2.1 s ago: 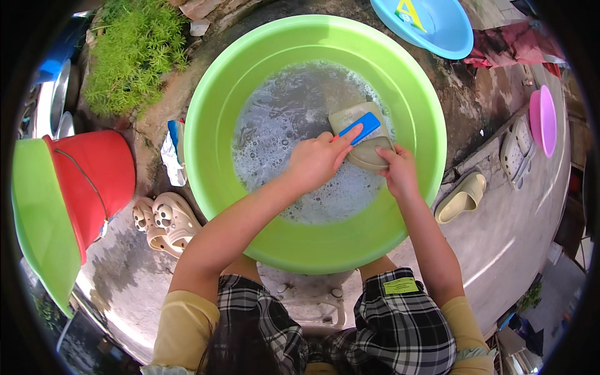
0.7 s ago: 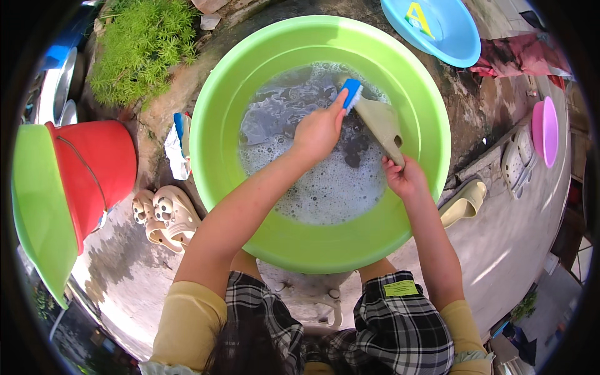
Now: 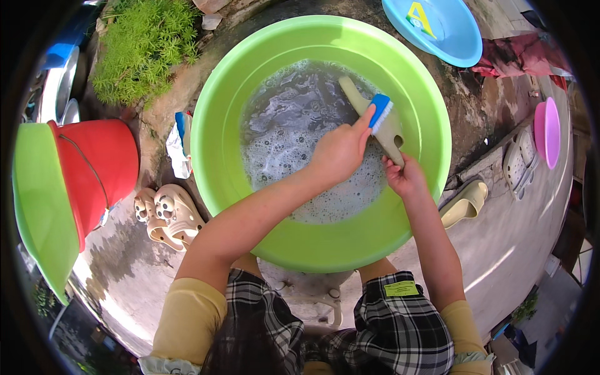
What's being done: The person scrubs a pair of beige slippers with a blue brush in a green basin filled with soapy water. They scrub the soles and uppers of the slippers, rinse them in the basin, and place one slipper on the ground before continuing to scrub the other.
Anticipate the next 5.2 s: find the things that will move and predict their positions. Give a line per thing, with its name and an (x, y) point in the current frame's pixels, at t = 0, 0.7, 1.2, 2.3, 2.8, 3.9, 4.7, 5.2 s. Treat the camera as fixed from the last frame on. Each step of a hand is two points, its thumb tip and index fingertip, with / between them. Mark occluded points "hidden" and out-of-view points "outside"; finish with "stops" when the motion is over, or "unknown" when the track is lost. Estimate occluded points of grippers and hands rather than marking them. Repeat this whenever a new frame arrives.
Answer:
beige slide slipper: (380, 123) (363, 124) (360, 122) (368, 121) (365, 122) (362, 122) (365, 112) (359, 132)
blue scrub brush: (378, 112) (338, 112) (374, 139) (174, 179) (172, 177) (186, 198) (378, 123) (354, 106)
left hand: (361, 132)/(362, 107) (336, 145)/(341, 115) (356, 163)/(371, 136) (167, 187)/(175, 188) (168, 188)/(169, 192) (187, 213)/(193, 205) (348, 140)/(368, 120) (339, 137)/(354, 113)
right hand: (392, 150)/(385, 151) (389, 146)/(393, 136) (389, 146)/(393, 129) (394, 144)/(398, 128) (392, 145)/(396, 129) (389, 144)/(394, 129) (381, 143)/(389, 130) (373, 148)/(380, 131)

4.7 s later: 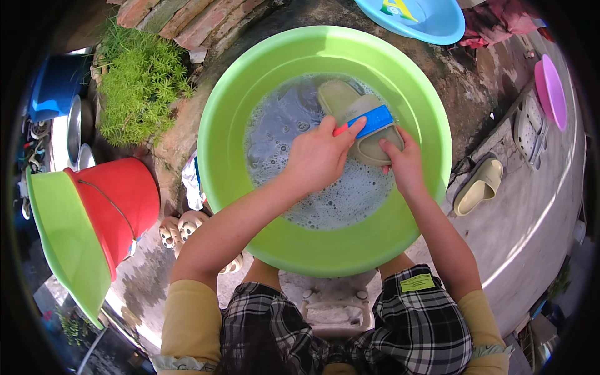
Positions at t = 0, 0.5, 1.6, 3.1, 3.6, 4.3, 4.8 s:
beige slide slipper: (360, 112) (358, 133) (361, 127) (344, 128) (342, 134) (349, 133) (350, 138)
blue scrub brush: (370, 122) (345, 110) (338, 116) (370, 145) (326, 109) (312, 97) (349, 124)
left hand: (345, 144)/(360, 121) (337, 143)/(346, 118) (334, 150)/(337, 125) (350, 157)/(356, 131) (327, 135)/(331, 113) (315, 118)/(317, 100) (335, 140)/(343, 123)
right hand: (381, 140)/(388, 126) (374, 147)/(379, 129) (379, 144)/(381, 132) (372, 159)/(370, 140) (369, 161)/(367, 144) (373, 156)/(372, 139) (375, 159)/(371, 142)

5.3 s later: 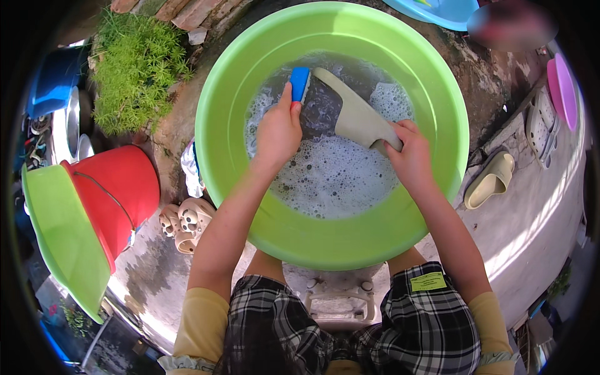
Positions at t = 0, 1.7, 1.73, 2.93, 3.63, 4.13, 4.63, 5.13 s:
beige slide slipper: (357, 114) (351, 107) (346, 103) (351, 101) (356, 108) (348, 102) (356, 113) (359, 115)
blue scrub brush: (299, 85) (378, 132) (369, 120) (377, 117) (386, 137) (366, 112) (348, 102) (345, 89)
left hand: (301, 108)/(295, 86) (363, 160)/(372, 133) (359, 151)/(367, 123) (366, 150)/(371, 118) (356, 153)/(362, 126) (350, 140)/(355, 114) (358, 141)/(344, 108) (358, 127)/(346, 95)
right hand: (387, 141)/(383, 123) (384, 137)/(385, 125) (384, 136)/(385, 124) (387, 131)/(393, 115) (388, 137)/(392, 120) (381, 140)/(388, 125) (374, 145)/(384, 130) (373, 146)/(384, 133)

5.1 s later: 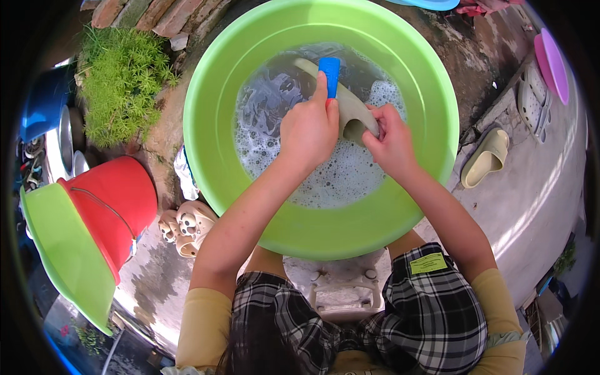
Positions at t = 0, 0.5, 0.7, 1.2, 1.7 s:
beige slide slipper: (345, 102) (328, 94) (332, 100) (339, 103) (338, 98)
blue scrub brush: (328, 78) (345, 88) (369, 114) (320, 79) (339, 117)
left hand: (344, 113)/(329, 83) (345, 116)/(331, 87) (356, 134)/(350, 105) (325, 110)/(324, 85) (327, 140)/(326, 107)
right hand: (362, 131)/(372, 118) (364, 131)/(373, 119) (366, 132)/(375, 118) (369, 128)/(377, 115) (378, 117)/(373, 99)

